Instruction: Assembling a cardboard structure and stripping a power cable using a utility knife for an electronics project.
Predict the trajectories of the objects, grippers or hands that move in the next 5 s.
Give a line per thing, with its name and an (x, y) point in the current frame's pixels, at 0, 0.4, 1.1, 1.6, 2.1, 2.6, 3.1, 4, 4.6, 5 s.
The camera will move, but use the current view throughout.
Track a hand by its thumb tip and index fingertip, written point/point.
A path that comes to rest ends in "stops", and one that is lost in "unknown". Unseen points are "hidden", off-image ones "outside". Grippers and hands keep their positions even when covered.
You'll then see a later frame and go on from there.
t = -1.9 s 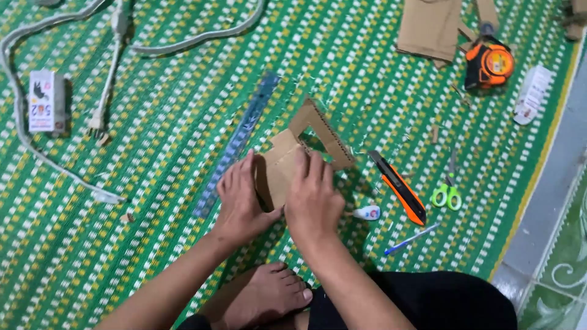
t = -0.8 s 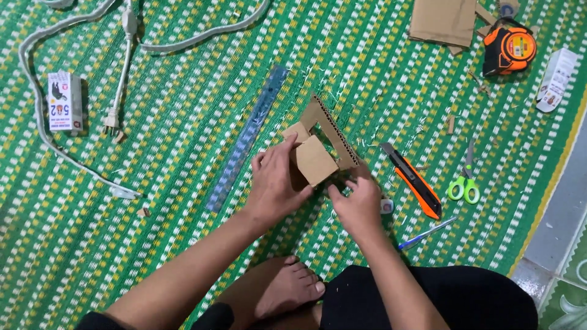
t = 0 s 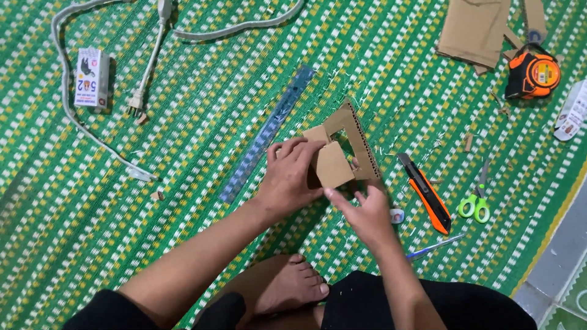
small rectangular cardboard panel: (333, 165) (333, 165) (332, 164) (331, 162) (331, 160) (337, 156) (345, 152) stops
left hand: (326, 192)/(324, 140) (324, 191)/(325, 144) (323, 190)/(323, 142) (330, 193)/(321, 142) (334, 188)/(319, 139) (341, 176)/(326, 124) (328, 196)/(313, 134) (324, 192)/(317, 145) stops
right hand: (326, 195)/(351, 168) (340, 162)/(353, 164) (339, 162)/(350, 163) (337, 163)/(351, 161) (333, 185)/(359, 169) (328, 178)/(361, 155) (342, 169)/(372, 152) (331, 171)/(350, 158) (331, 171)/(344, 164) (328, 174)/(347, 163)

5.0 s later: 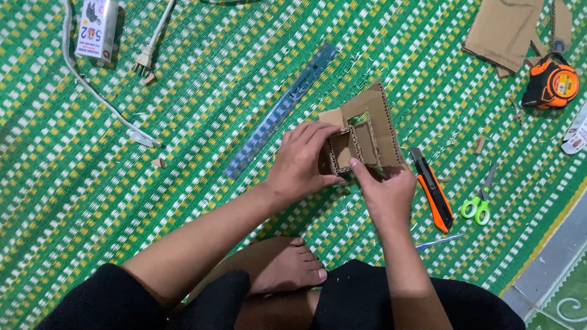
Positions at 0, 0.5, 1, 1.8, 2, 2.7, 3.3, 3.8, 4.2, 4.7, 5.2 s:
cardboard structure with window and small box: (356, 138) (348, 138) (365, 147) (352, 159) (351, 167) (350, 172) (341, 176) (338, 176) (329, 174) (327, 168) (314, 158)
small rectangular cardboard panel: (366, 145) (365, 141) (385, 170) (366, 179) (364, 182) (363, 191) (359, 193) (361, 190) (361, 180) (363, 180) (356, 174)
left hand: (340, 183)/(339, 126) (305, 178)/(299, 116) (308, 159)/(325, 125) (311, 151)/(314, 125) (312, 160)/(318, 139) (299, 181)/(332, 147) (311, 201)/(333, 157) (312, 198)/(323, 167) (314, 207)/(315, 167) (301, 192)/(303, 155) (286, 180)/(287, 161)
right hand: (349, 162)/(368, 152) (360, 152)/(388, 137) (378, 172)/(403, 162) (360, 187)/(391, 175) (361, 189)/(401, 177) (316, 214)/(335, 197) (302, 204)/(321, 175) (307, 205)/(316, 185) (303, 207)/(309, 187) (308, 192)/(314, 177) (317, 197)/(328, 182)

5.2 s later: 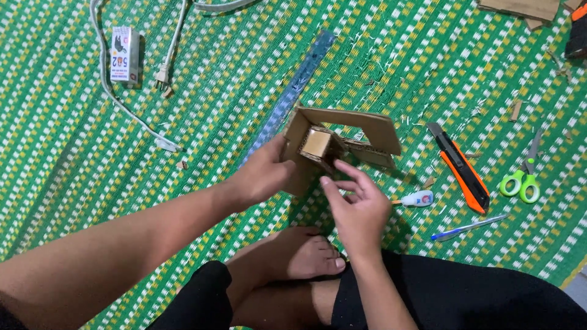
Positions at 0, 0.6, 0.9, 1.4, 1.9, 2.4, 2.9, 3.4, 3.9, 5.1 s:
cardboard structure with window and small box: (326, 142) (315, 136) (312, 135) (318, 137) (315, 145) (301, 145) stops
small rectangular cardboard panel: (371, 156) (359, 156) (362, 153) (367, 155) (390, 162) (375, 195) (333, 200) (334, 199) (335, 199) (343, 203)
small white glue bottle: (417, 199) hidden hidden hidden hidden hidden (414, 198) (394, 191) (387, 201) (358, 195)
left hand: (290, 167)/(297, 149) (318, 161)/(282, 116) (315, 150)/(280, 117) (319, 153)/(285, 122) (315, 156)/(289, 131) (333, 196)/(326, 179) (327, 210)/(320, 210) (327, 208)/(326, 207) (326, 210)/(328, 207) (332, 213)/(333, 214)
right hand: (325, 183)/(338, 167) (371, 171)/(382, 159) (372, 165)/(381, 154) (371, 160)/(384, 147) (402, 158)/(415, 149) (391, 198)/(400, 185) (402, 211)/(420, 188) (408, 193)/(413, 188) (400, 219)/(407, 207) (369, 209)/(392, 203)

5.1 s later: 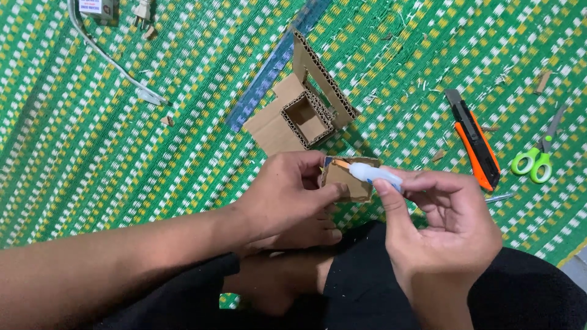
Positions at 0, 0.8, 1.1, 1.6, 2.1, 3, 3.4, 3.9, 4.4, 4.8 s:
cardboard structure with window and small box: (305, 108) (305, 108) (305, 108) (305, 108) (305, 108) (308, 87) (306, 80) (302, 89) (299, 86) (304, 87)
small rectangular cardboard panel: (349, 181) (348, 177) (349, 177) (347, 173) (348, 164) (328, 101) (331, 95) (344, 99) (346, 102) (348, 103)
small white glue bottle: (371, 174) (404, 175) (385, 173) (429, 168) hidden hidden hidden hidden hidden hidden
left hand: (337, 191)/(337, 192) (336, 189)/(338, 188) (337, 189)/(342, 184) (336, 186)/(342, 177) (339, 179)/(341, 176) (327, 144)/(289, 81) (312, 131)/(291, 81) (305, 130)/(292, 85) (302, 124)/(292, 83) (305, 121)/(297, 84)
right hand: (382, 191)/(413, 186) (417, 188)/(454, 224) (395, 187)/(438, 230) (443, 181)/(480, 193) (424, 173)/(434, 157) (345, 104)/(347, 85) (346, 100)/(352, 80) (356, 92)/(367, 75) (362, 93)/(368, 84) (360, 97)/(367, 78)

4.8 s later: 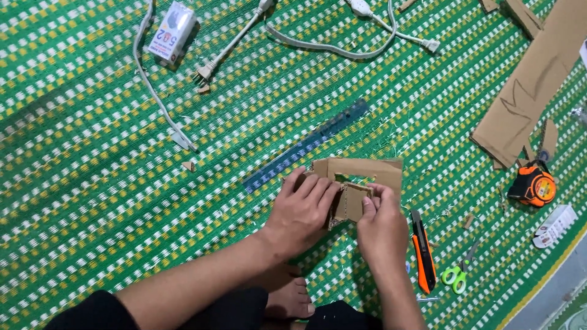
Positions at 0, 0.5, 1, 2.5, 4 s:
cardboard structure with window and small box: (347, 187) (351, 187) (352, 186) (354, 189) (354, 177)
small rectangular cardboard panel: (356, 203) (359, 201) (359, 198) (361, 200) (363, 191)
left hand: (328, 208)/(335, 181) (329, 210)/(341, 182) (331, 201)/(342, 182) (333, 199)/(344, 187) (337, 187)/(353, 174)
right hand: (368, 202)/(372, 190) (371, 198)/(367, 184) (342, 206)/(362, 187) (346, 204)/(355, 190) (380, 230)/(394, 220)

